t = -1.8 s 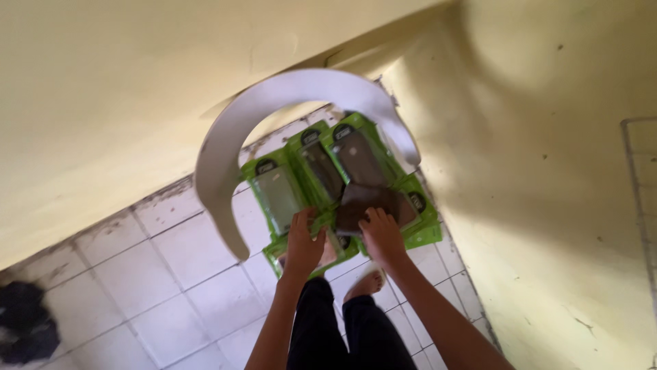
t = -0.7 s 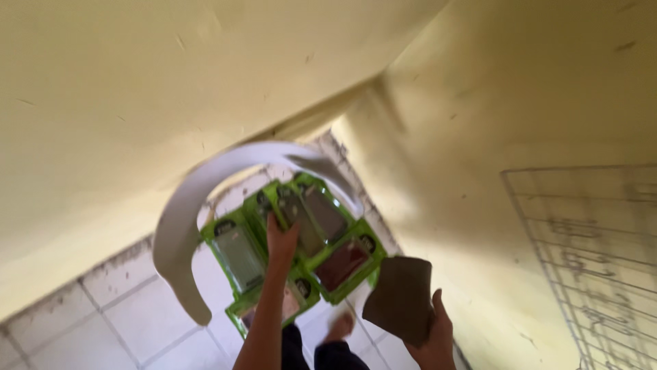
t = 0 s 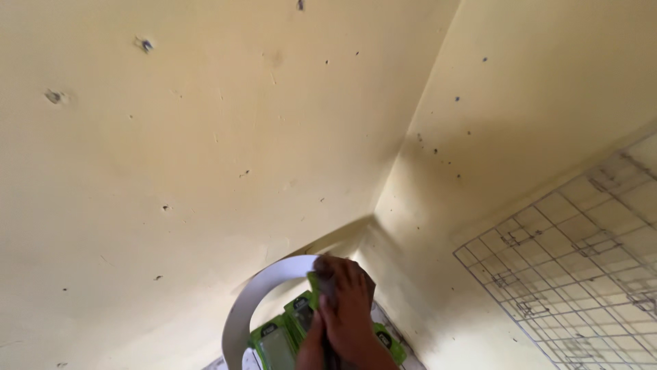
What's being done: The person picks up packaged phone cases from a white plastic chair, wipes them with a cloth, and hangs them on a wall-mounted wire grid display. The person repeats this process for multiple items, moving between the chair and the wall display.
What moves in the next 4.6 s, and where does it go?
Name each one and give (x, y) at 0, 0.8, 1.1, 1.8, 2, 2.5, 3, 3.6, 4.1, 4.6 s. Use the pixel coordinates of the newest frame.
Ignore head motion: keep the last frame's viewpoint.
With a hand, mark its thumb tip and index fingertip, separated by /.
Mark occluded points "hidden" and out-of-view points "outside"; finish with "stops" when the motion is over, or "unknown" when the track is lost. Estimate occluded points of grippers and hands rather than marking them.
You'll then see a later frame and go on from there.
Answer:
dark brown cloth: (344, 280) (315, 313) (372, 337) (356, 235) (308, 268) (294, 352) (345, 328) (323, 335) (304, 368) (304, 368)
gray phone case in green package: (322, 308) (292, 277) (325, 300) (332, 320) (302, 330) (247, 305) outside outside outside outside
left hand: (312, 309)/(330, 294) (262, 264)/(291, 251) (306, 274)/(296, 256) (303, 301)/(330, 298) (281, 289)/(304, 281) (219, 279)/(254, 264) outside outside outside/(316, 333) outside
right hand: (320, 302)/(321, 267) (302, 363)/(291, 323) (372, 335)/(371, 317) (341, 268)/(351, 239) (292, 302)/(291, 274) (309, 359)/(308, 338) (349, 325)/(355, 332) (326, 354)/(338, 332) (387, 367)/(388, 348) outside

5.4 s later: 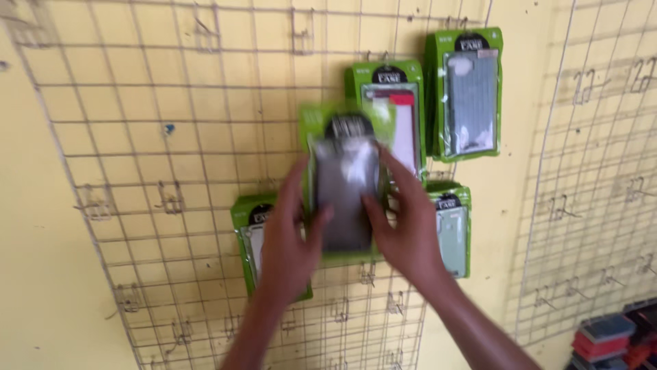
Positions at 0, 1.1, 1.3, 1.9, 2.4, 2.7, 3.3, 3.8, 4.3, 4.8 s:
gray phone case in green package: (347, 185) (309, 77) (307, 72) hidden hidden hidden hidden hidden hidden hidden
left hand: (330, 210)/(304, 155) (299, 92)/(283, 53) (297, 102)/(282, 61) (202, 235)/(182, 203) outside outside outside outside outside outside
right hand: (369, 202)/(385, 152) (308, 92)/(330, 50) (300, 95)/(326, 57) (213, 187)/(224, 149) outside outside outside outside outside outside

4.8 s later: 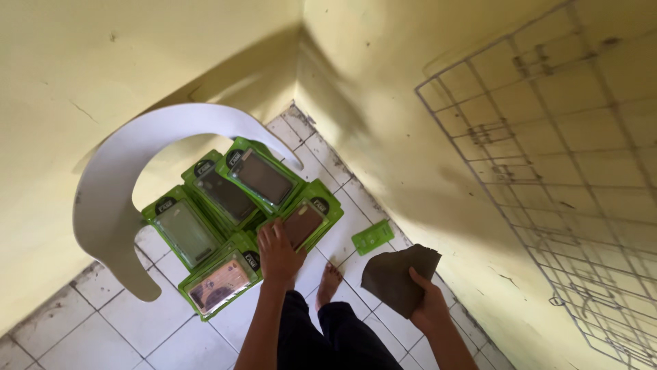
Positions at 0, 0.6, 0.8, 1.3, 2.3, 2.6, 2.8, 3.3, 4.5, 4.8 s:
dark brown cloth: (398, 277) (360, 242) (342, 297) (366, 309) (489, 285) (438, 342) (630, 327) outside (309, 217) (288, 229)
maroon phone case in green package: (303, 222) (343, 257) (327, 238) (328, 217) (384, 277) (367, 318) outside (273, 329) (258, 361) (270, 350)
left hand: (303, 246)/(277, 216) (310, 268)/(339, 240) (287, 258)/(322, 225) (278, 263)/(320, 225) (326, 282)/(302, 219) (297, 278)/(342, 238) (283, 334)/(369, 282) (161, 312)/(244, 256) (215, 347)/(243, 331) (228, 328)/(255, 316)
right hand: (413, 270)/(404, 265) (348, 295)/(356, 243) (320, 361)/(318, 300) outside/(316, 339) (472, 302)/(444, 261) (456, 322)/(423, 288) (579, 324)/(566, 266) outside (312, 234)/(327, 216) (343, 270)/(357, 252)

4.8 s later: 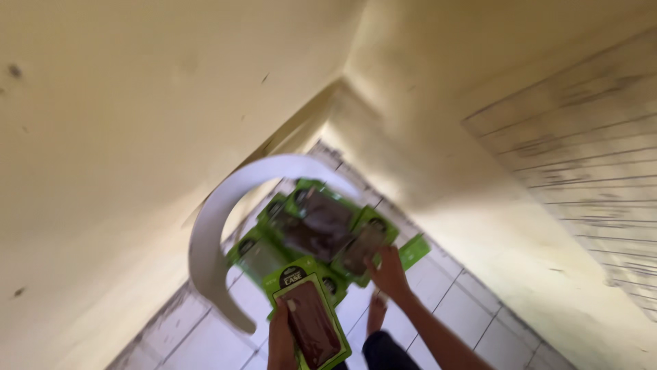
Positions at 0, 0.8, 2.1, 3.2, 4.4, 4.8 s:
dark brown cloth: (318, 228) (318, 228) (318, 228) (318, 228) (318, 228) (327, 260)
maroon phone case in green package: (310, 319) outside hidden hidden hidden hidden
left hand: (278, 300)/(297, 295) outside unknown
right hand: (365, 258)/(375, 244) outside unknown

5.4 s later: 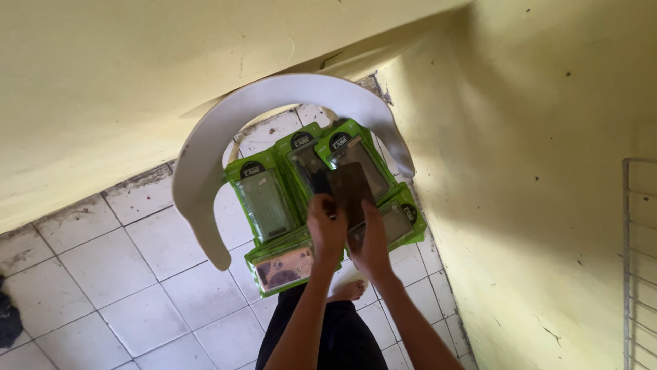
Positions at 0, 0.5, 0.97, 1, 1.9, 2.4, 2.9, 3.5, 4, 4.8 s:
dark brown cloth: (347, 193) (395, 245) (424, 279) (424, 279) (483, 311) outside outside outside hidden outside
smoky gray phone case in green package: (392, 223) (392, 223) (392, 223) (392, 223) (381, 207) (434, 257) (480, 294) (605, 233) (501, 243) (319, 237)
left hand: (339, 207)/(333, 202) (359, 227)/(358, 217) (399, 245)/(403, 235) (403, 247)/(407, 236) (368, 234)/(363, 193) (405, 279)/(420, 251) (484, 281)/(502, 254) (599, 294)/(609, 227) (543, 280)/(546, 215) (288, 242)/(310, 219)
right hand: (347, 233)/(364, 203) (386, 245)/(406, 224) (422, 269)/(439, 236) (422, 270)/(439, 237) (465, 291)/(460, 280) (471, 303)/(504, 288) (561, 275)/(647, 222) (597, 329)/(632, 272) outside (415, 264)/(413, 242)

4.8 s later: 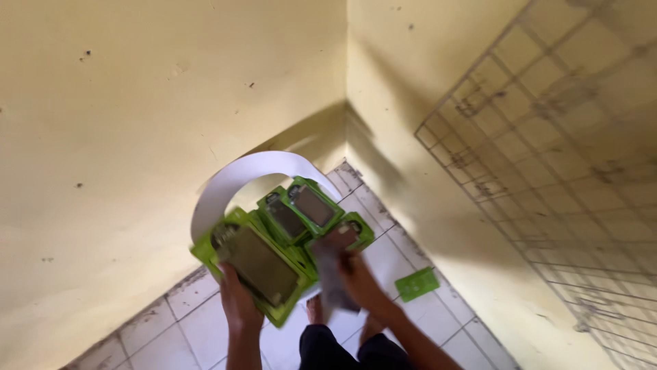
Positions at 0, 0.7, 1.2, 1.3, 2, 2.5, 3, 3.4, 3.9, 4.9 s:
dark brown cloth: (337, 269) (331, 239) (418, 296) (418, 296) hidden hidden hidden hidden hidden hidden
smoky gray phone case in green package: (255, 267) (278, 330) (380, 290) (430, 296) hidden hidden hidden hidden hidden hidden
left hand: (220, 267)/(242, 253) (247, 317)/(267, 312) (365, 266)/(373, 268) (414, 265)/(422, 269) unknown
right hand: (337, 268)/(336, 254) (342, 256)/(352, 247) (434, 295)/(426, 283) (484, 305)/(475, 287) unknown

